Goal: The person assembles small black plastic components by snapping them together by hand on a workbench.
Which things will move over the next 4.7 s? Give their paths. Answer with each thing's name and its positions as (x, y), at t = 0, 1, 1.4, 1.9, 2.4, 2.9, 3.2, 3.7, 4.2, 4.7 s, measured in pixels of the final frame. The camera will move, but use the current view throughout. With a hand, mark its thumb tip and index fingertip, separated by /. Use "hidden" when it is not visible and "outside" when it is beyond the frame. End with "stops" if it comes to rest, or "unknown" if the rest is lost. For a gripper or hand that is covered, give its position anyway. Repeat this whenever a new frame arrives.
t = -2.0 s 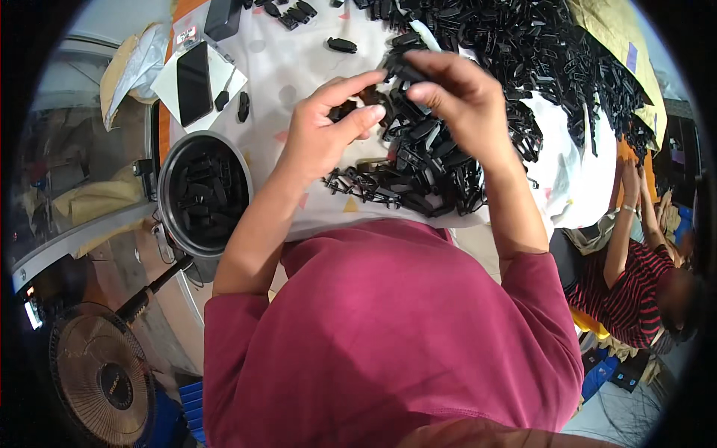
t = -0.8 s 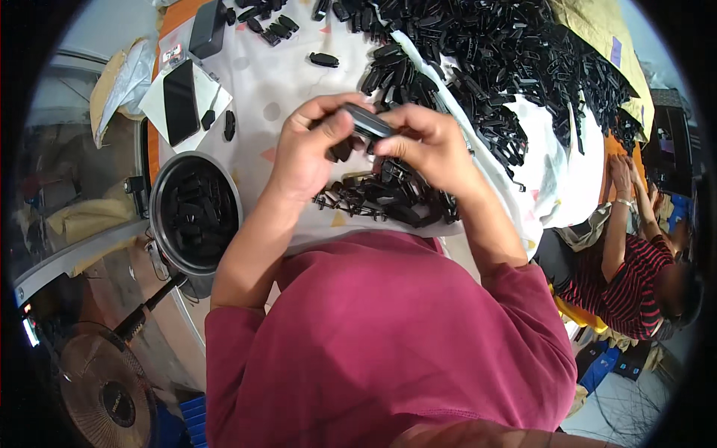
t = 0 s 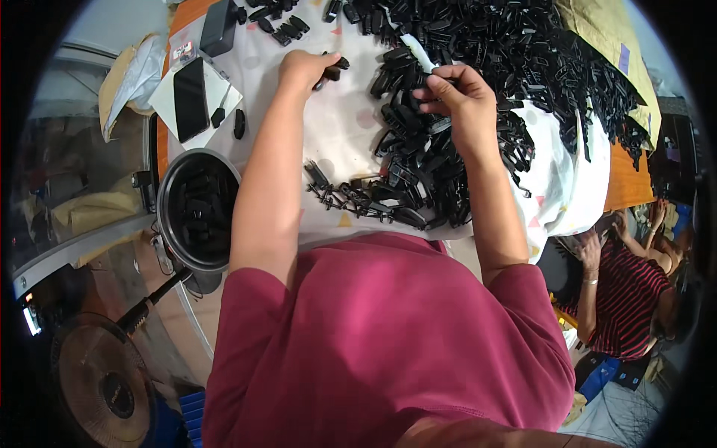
black plastic buckle cover: (335, 63) (391, 104) (389, 105) (233, 170) hidden hidden hidden hidden hidden hidden
black plastic buckle frame: (431, 82) (411, 113) (392, 108) (237, 168) hidden hidden hidden hidden hidden hidden
black plastic buckle cover: hidden hidden hidden hidden hidden (350, 128) (393, 105) (385, 109) (400, 125) hidden
black plastic buckle frame: hidden hidden hidden hidden hidden hidden (429, 75) (410, 113) (401, 132) hidden
left hand: (338, 54)/(329, 67) (392, 117)/(386, 90) (376, 115)/(380, 93) (248, 181)/(239, 162) (311, 183)/(322, 169) (354, 139)/(346, 126) (395, 117)/(388, 93) (385, 124)/(380, 92) (379, 126)/(385, 108) (373, 79)/(362, 73)
right hand: (432, 77)/(432, 73) (418, 92)/(416, 103) (402, 120)/(407, 105) (375, 131)/(369, 101) (452, 92)/(453, 88) (469, 54)/(480, 44) (425, 85)/(439, 78) (424, 122)/(417, 95) (399, 145)/(402, 121) (444, 60)/(451, 56)

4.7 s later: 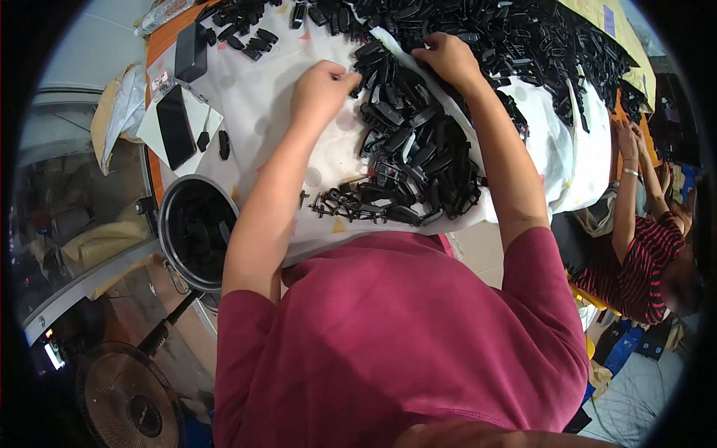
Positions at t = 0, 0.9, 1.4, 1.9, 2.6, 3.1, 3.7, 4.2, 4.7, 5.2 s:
black plastic buckle cover: (357, 86) (361, 84) (357, 99) (364, 107) (347, 97) (338, 92) hidden hidden hidden hidden
black plastic buckle frame: hidden (392, 71) (382, 104) (373, 111) hidden hidden hidden hidden hidden hidden
black plastic buckle cover: hidden hidden hidden hidden (368, 52) (358, 53) (378, 72) (357, 87) (293, 85) hidden
black plastic buckle frame: hidden hidden hidden hidden hidden (441, 44) (400, 71) (369, 92) hidden hidden
black plastic buckle frame: hidden hidden hidden hidden hidden hidden hidden hidden (310, 136) (430, 80)
left hand: (348, 79)/(337, 75) (371, 104)/(364, 77) (367, 119)/(358, 78) (368, 115)/(364, 87) (363, 52)/(354, 46) (364, 51)/(365, 44) (378, 94)/(372, 63) (368, 85)/(370, 66) (290, 60)/(291, 63) (356, 74)/(351, 71)
right hand: (420, 47)/(427, 42) (404, 67)/(395, 50) (400, 112)/(381, 84) (388, 129)/(391, 96) (450, 62)/(449, 58) (439, 51)/(443, 30) (412, 67)/(407, 66) (378, 97)/(379, 83) (327, 138)/(321, 126) (438, 80)/(431, 73)

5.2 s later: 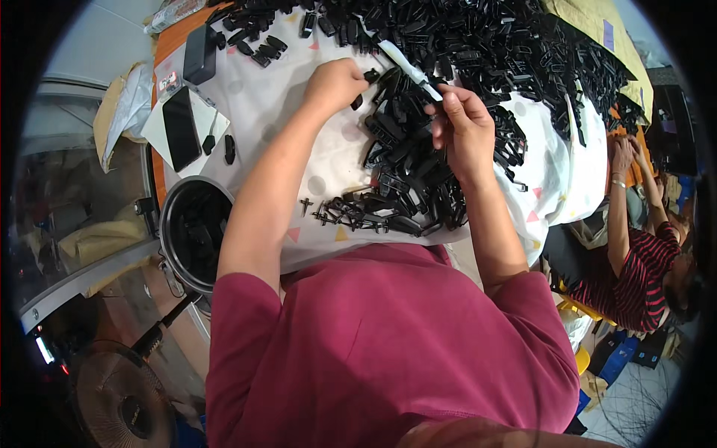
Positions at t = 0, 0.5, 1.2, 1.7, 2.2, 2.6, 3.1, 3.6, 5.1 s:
black plastic buckle frame: (436, 94) (400, 79) (418, 126) (403, 113) hidden hidden hidden hidden hidden
black plastic buckle cover: (371, 76) (380, 90) (400, 125) (396, 107) hidden hidden hidden hidden hidden
black plastic buckle cover: hidden hidden hidden hidden hidden hidden (365, 67) (329, 122) (338, 145)
left hand: (363, 85)/(357, 82) (386, 96)/(380, 78) (384, 134)/(389, 106) (390, 117)/(387, 94) (209, 205)/(198, 191) (279, 146)/(258, 120) (367, 75)/(357, 56) (334, 129)/(329, 102) (310, 134)/(327, 127)
right hand: (444, 95)/(437, 87) (398, 91)/(405, 66) (430, 119)/(423, 114) (400, 125)/(407, 102) (424, 107)/(423, 88) (391, 127)/(395, 114) (430, 131)/(435, 115) (391, 158)/(390, 149) (360, 161)/(362, 145)

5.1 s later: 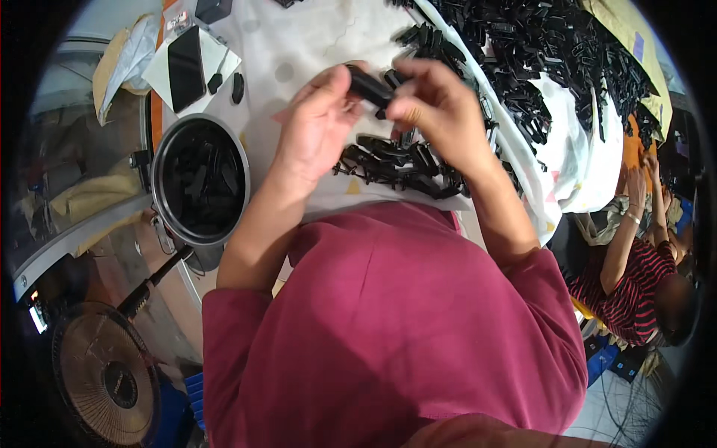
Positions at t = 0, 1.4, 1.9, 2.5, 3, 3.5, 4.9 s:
black plastic buckle cover: (367, 86) (341, 95) (363, 97) hidden hidden hidden hidden
black plastic buckle cover: hidden (375, 88) (402, 91) (406, 93) hidden hidden hidden
black plastic buckle frame: hidden (461, 100) (422, 98) (406, 99) hidden hidden hidden
black plastic buckle cover: hidden hidden hidden hidden (364, 88) (383, 82) (409, 79)
black plastic buckle frame: hidden hidden hidden hidden (363, 127) (454, 89) (419, 85)
left hand: (339, 71)/(358, 67) (377, 96)/(374, 75) (413, 108)/(402, 80) (388, 89)/(392, 71) (357, 59)/(354, 61) (377, 88)/(382, 69) (413, 88)/(411, 63)
right hand: (391, 106)/(393, 91) (447, 106)/(458, 71) (442, 110)/(436, 82) (406, 112)/(412, 79) (382, 138)/(379, 127) (453, 95)/(455, 84) (425, 85)/(417, 73)

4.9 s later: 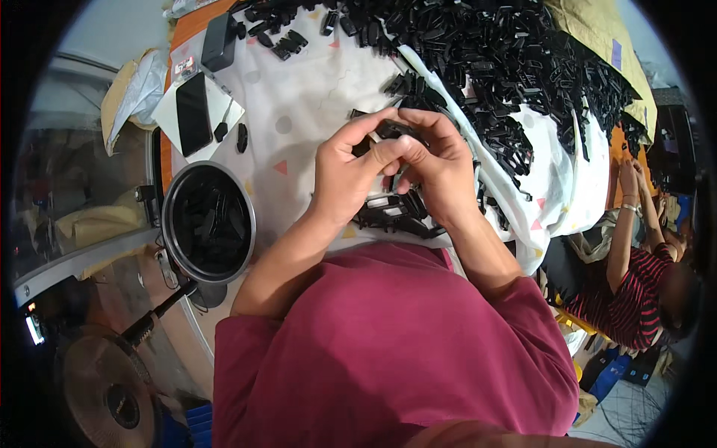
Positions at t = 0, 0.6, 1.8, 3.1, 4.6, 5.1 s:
black plastic buckle cover: (392, 130) (311, 114) hidden hidden hidden hidden
black plastic buckle frame: (401, 134) (314, 117) hidden hidden hidden hidden
black plastic buckle cover: hidden hidden hidden hidden (386, 131) (400, 137)
black plastic buckle frame: hidden hidden hidden hidden (438, 137) (421, 142)
left hand: (396, 139)/(394, 114) (281, 108)/(302, 103) (382, 138)/(375, 112) (232, 205)/(214, 191) (391, 147)/(390, 117) (398, 153)/(396, 120)
right hand: (406, 134)/(400, 123) (329, 121)/(332, 112) (414, 135)/(412, 107) (357, 194)/(363, 178) (427, 145)/(444, 115) (418, 155)/(428, 128)

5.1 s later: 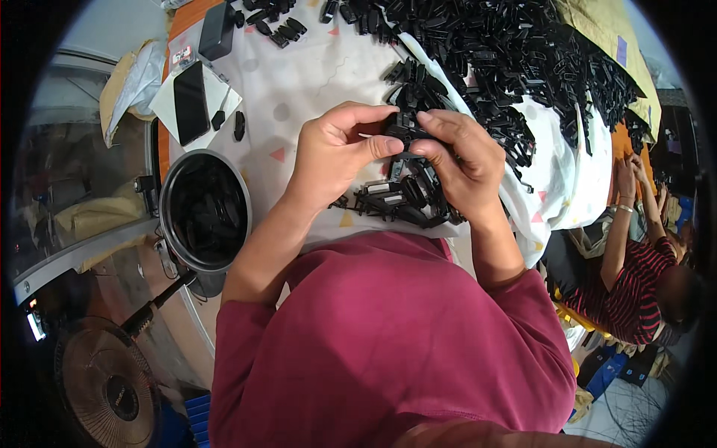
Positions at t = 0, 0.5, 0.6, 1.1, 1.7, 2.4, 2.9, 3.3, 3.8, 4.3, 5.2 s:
black plastic buckle cover: (398, 125) (406, 126) (404, 127) hidden hidden hidden hidden (369, 161) hidden hidden hidden
black plastic buckle cover: hidden hidden hidden (392, 138) (372, 134) (397, 131) (394, 132) (397, 126) hidden hidden hidden
black plastic buckle frame: hidden hidden hidden hidden (428, 127) (426, 138) (400, 137) (400, 131) hidden hidden hidden
black plastic buckle cover: hidden hidden hidden hidden hidden hidden hidden hidden (393, 162) (404, 136) (399, 134)
black plastic buckle frame: hidden hidden hidden hidden hidden hidden hidden hidden (498, 116) (421, 137) (410, 142)
left hand: (396, 142)/(394, 108) (389, 120)/(393, 102) (383, 119)/(392, 102) (387, 149)/(390, 127) (376, 145)/(370, 130) (395, 144)/(394, 119) (392, 141)/(396, 122) (379, 112)/(395, 116) (389, 164)/(376, 159) (405, 153)/(405, 127) (400, 132)/(406, 122)
right hand: (417, 144)/(427, 116) (406, 140)/(416, 111) (406, 140)/(410, 122) (417, 163)/(415, 147) (432, 130)/(436, 118) (430, 148)/(429, 131) (412, 156)/(410, 130) (404, 138)/(404, 137) (495, 118)/(502, 108) (437, 124)/(433, 118) (415, 152)/(414, 140)

